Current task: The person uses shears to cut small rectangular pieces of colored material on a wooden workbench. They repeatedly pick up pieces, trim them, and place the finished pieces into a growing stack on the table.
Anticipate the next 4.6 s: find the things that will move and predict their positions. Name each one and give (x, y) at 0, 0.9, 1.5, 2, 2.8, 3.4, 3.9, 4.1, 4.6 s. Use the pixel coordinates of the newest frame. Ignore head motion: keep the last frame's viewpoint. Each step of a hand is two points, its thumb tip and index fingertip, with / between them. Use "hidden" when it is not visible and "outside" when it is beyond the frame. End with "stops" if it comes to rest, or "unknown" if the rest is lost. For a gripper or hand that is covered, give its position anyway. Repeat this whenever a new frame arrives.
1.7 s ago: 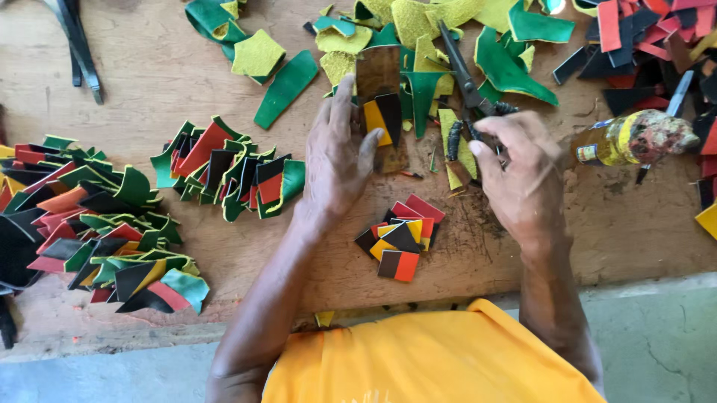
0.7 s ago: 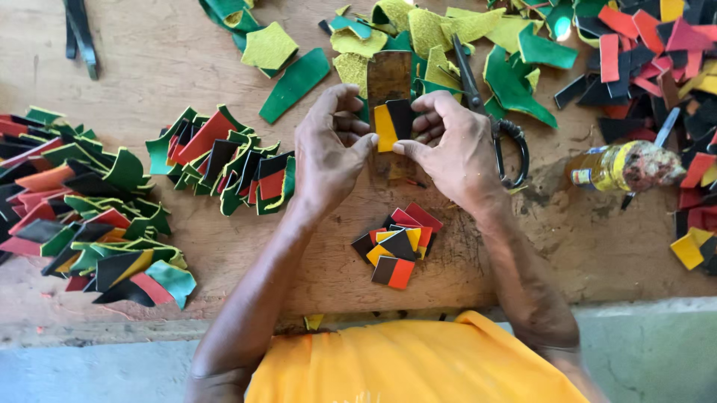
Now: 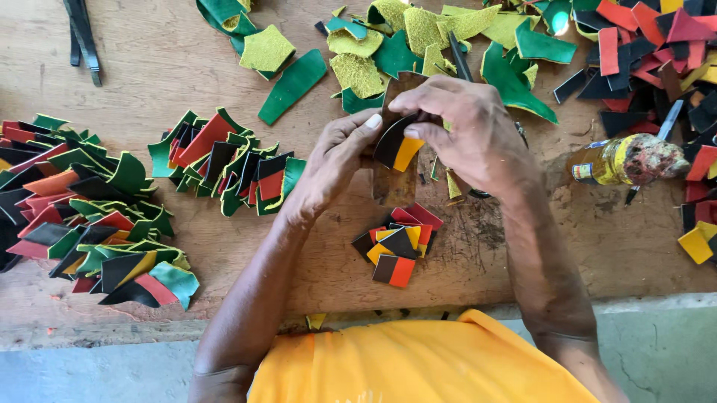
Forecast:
yellow and black leather piece: (399, 144) (396, 128) (401, 125) (405, 106) (398, 130) (400, 131) (397, 128) stops
brown rectangular template: (400, 137) (404, 124) (401, 123) (397, 112) (406, 124) (409, 123) (404, 119) stops
left hand: (376, 119)/(398, 113) (387, 139)/(394, 105) (389, 136)/(390, 104) (388, 134)/(382, 102) (391, 137)/(395, 107) (398, 143)/(399, 106) (395, 139)/(393, 102) stops
right hand: (409, 129)/(394, 107) (416, 129)/(425, 103) (406, 137)/(416, 85) (424, 127)/(430, 125) (421, 129)/(431, 109) (436, 109)/(429, 112) (434, 108)/(426, 111) stops

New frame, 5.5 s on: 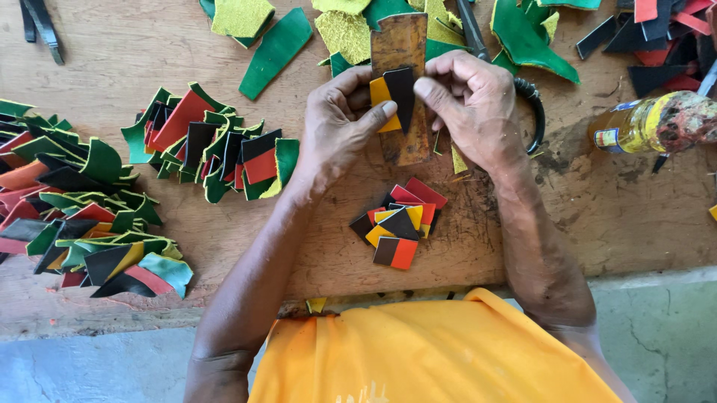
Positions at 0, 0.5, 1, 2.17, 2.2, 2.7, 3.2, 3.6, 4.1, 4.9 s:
yellow and black leather piece: (392, 100) (387, 98) (380, 96) (381, 44) (382, 44) (386, 50) (380, 55) (399, 71) (397, 83) (388, 72)
brown rectangular template: (400, 90) (394, 88) (387, 85) (391, 26) (392, 26) (394, 32) (387, 40) (407, 63) (409, 71) (428, 60)
black metal shears: (478, 50) (478, 50) (473, 83) (426, 140) (427, 141) (430, 140) (488, 107) (496, 52) (496, 45) (496, 45)
left hand: (394, 105)/(390, 70) (386, 104)/(380, 74) (379, 102)/(375, 75) (383, 54)/(370, 18) (384, 54)/(371, 19) (387, 59)/(376, 21) (384, 60)/(372, 16) (399, 82)/(368, 14) (399, 90)/(391, 42) (379, 78)/(363, 34)
right hand: (420, 82)/(423, 73) (477, 131)/(508, 102) (482, 127)/(507, 113) (416, 187)/(434, 174) (415, 187)/(434, 173) (418, 185)/(433, 174) (467, 150)/(489, 137) (489, 111)/(525, 84) (425, 87)/(423, 61) (440, 78)/(440, 51)

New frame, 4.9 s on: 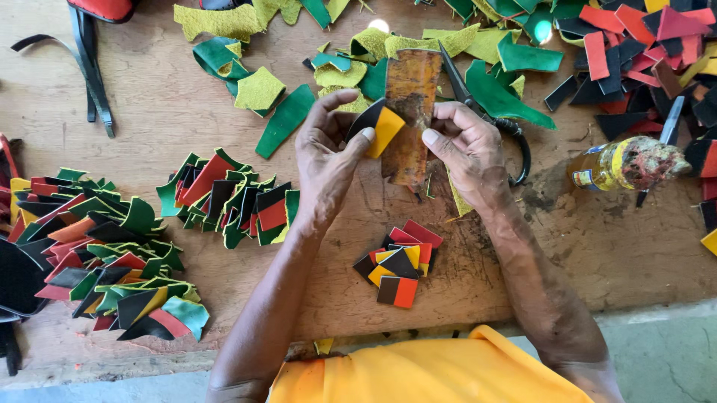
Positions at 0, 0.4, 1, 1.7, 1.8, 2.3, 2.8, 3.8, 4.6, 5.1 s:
yellow and black leather piece: (376, 129) (390, 133) (397, 138) (396, 139) (396, 140) (398, 139) (399, 140) (397, 137) (396, 145) (396, 136)
brown rectangular template: (409, 118) (409, 122) (403, 125) (402, 125) (404, 125) (405, 124) (407, 125) (405, 126) (400, 131) (405, 125)
left hand: (369, 134)/(354, 102) (379, 133)/(370, 127) (385, 137)/(374, 135) (385, 137)/(374, 135) (385, 138)/(374, 136) (383, 136)/(380, 123) (388, 144)/(383, 125) (385, 138)/(381, 123) (386, 147)/(379, 129) (386, 153)/(373, 136)
right hand: (420, 130)/(418, 110) (418, 131)/(413, 109) (415, 135)/(410, 112) (413, 142)/(414, 120) (414, 143)/(415, 120) (415, 142)/(418, 120) (415, 139)/(415, 117) (425, 129)/(423, 126) (415, 140)/(415, 130) (418, 136)/(419, 125)

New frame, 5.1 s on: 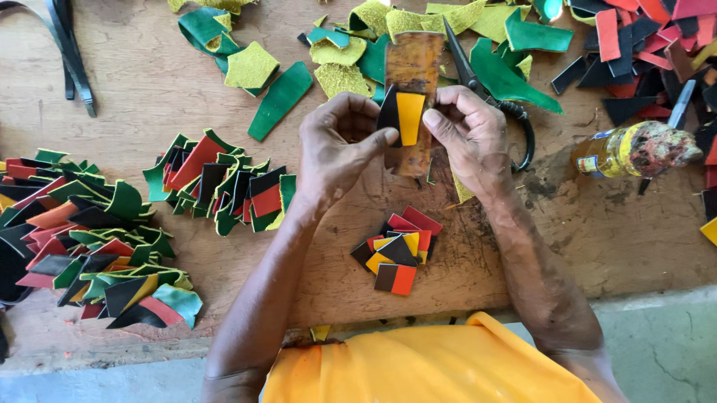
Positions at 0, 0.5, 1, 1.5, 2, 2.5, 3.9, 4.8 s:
yellow and black leather piece: (401, 116) (391, 129) (403, 133) (398, 127) (397, 124) (391, 127) (430, 56) (437, 43)
brown rectangular template: (411, 104) (406, 116) (411, 125) (404, 121) (407, 118) (401, 124) (423, 190) (423, 190)
black metal shears: (470, 83) (470, 83) (470, 83) (470, 83) (470, 83) (470, 83) (461, 162) (460, 156)
left hand: (391, 134)/(377, 116) (396, 130)/(368, 70) (398, 136)/(370, 76) (383, 112)/(359, 100) (394, 125)/(366, 103) (390, 129)/(389, 97) (448, 74)/(443, 23) (450, 74)/(445, 3)
right hand: (425, 117)/(426, 105) (425, 119)/(422, 108) (418, 131)/(422, 122) (415, 138)/(421, 119) (413, 138)/(419, 112) (481, 135)/(500, 109) (432, 221)/(446, 198) (433, 206)/(450, 198)

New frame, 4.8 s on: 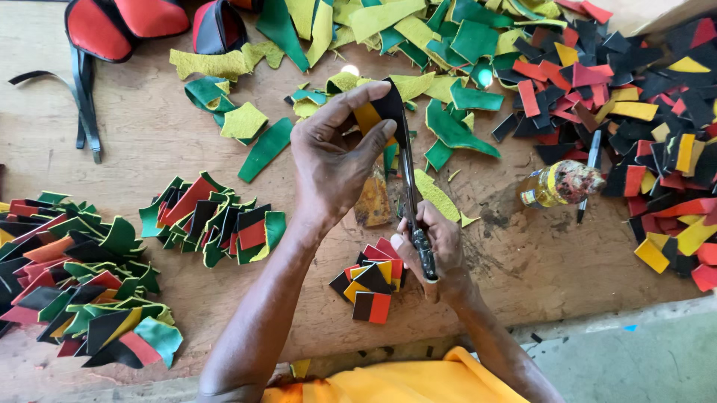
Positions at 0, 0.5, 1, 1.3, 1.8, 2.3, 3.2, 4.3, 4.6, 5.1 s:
yellow and black leather piece: (380, 109) (382, 108) (382, 105) (384, 106) (385, 109) (387, 109) (390, 121) (402, 132) (401, 136) (379, 159)
black metal shears: (411, 196) (410, 196) (410, 194) (412, 195) (412, 197) (412, 196) (414, 191) (423, 185) (422, 187) (436, 163)
left hand: (392, 128)/(383, 86) (392, 128)/(381, 91) (392, 126)/(382, 85) (395, 127)/(384, 87) (395, 128)/(385, 87) (395, 133)/(387, 88) (401, 143)/(395, 100) (413, 153)/(409, 112) (410, 157)/(409, 117) (383, 166)/(376, 133)
right hand: (394, 238)/(407, 231) (393, 239)/(405, 232) (394, 236)/(406, 230) (395, 236)/(406, 232) (398, 233)/(405, 228) (396, 235)/(402, 235) (394, 227)/(405, 227) (402, 220)/(411, 217) (399, 223)/(408, 220) (434, 205)/(463, 191)

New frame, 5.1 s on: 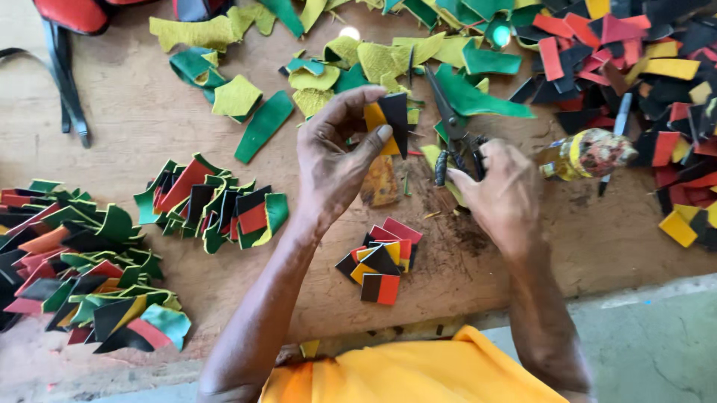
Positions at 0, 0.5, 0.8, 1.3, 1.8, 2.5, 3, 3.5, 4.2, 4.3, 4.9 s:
yellow and black leather piece: (387, 123) (373, 155) (372, 159) (374, 158) (373, 158) (322, 134) (344, 146) (343, 147) (341, 147) (343, 147) (347, 150)
brown rectangular template: (380, 162) (380, 162) (369, 148) (378, 146) (377, 146) (329, 117) (349, 131) (347, 133) (343, 132) (344, 132) (351, 134)
tapered green leather scrap: (393, 122) (393, 122) (393, 122) (393, 122) (393, 122) (393, 122) (400, 121) (412, 109) (385, 132) (378, 140) (370, 148)
left hand: (390, 131)/(381, 93) (338, 139)/(337, 133) (366, 159)/(358, 139) (361, 158)/(361, 136) (361, 155)/(361, 133) (323, 133)/(314, 114) (348, 145)/(340, 126) (346, 145)/(338, 127) (344, 145)/(336, 126) (346, 144)/(339, 127) (352, 148)/(343, 131)
right hand: (450, 170)/(483, 154) (383, 159)/(390, 135) (384, 156)/(395, 128) (389, 156)/(397, 134) (386, 157)/(395, 134) (466, 92)/(462, 90) (401, 123)/(417, 110) (428, 123)/(437, 105) (403, 148)/(401, 130) (395, 150)/(394, 134) (381, 154)/(383, 139)

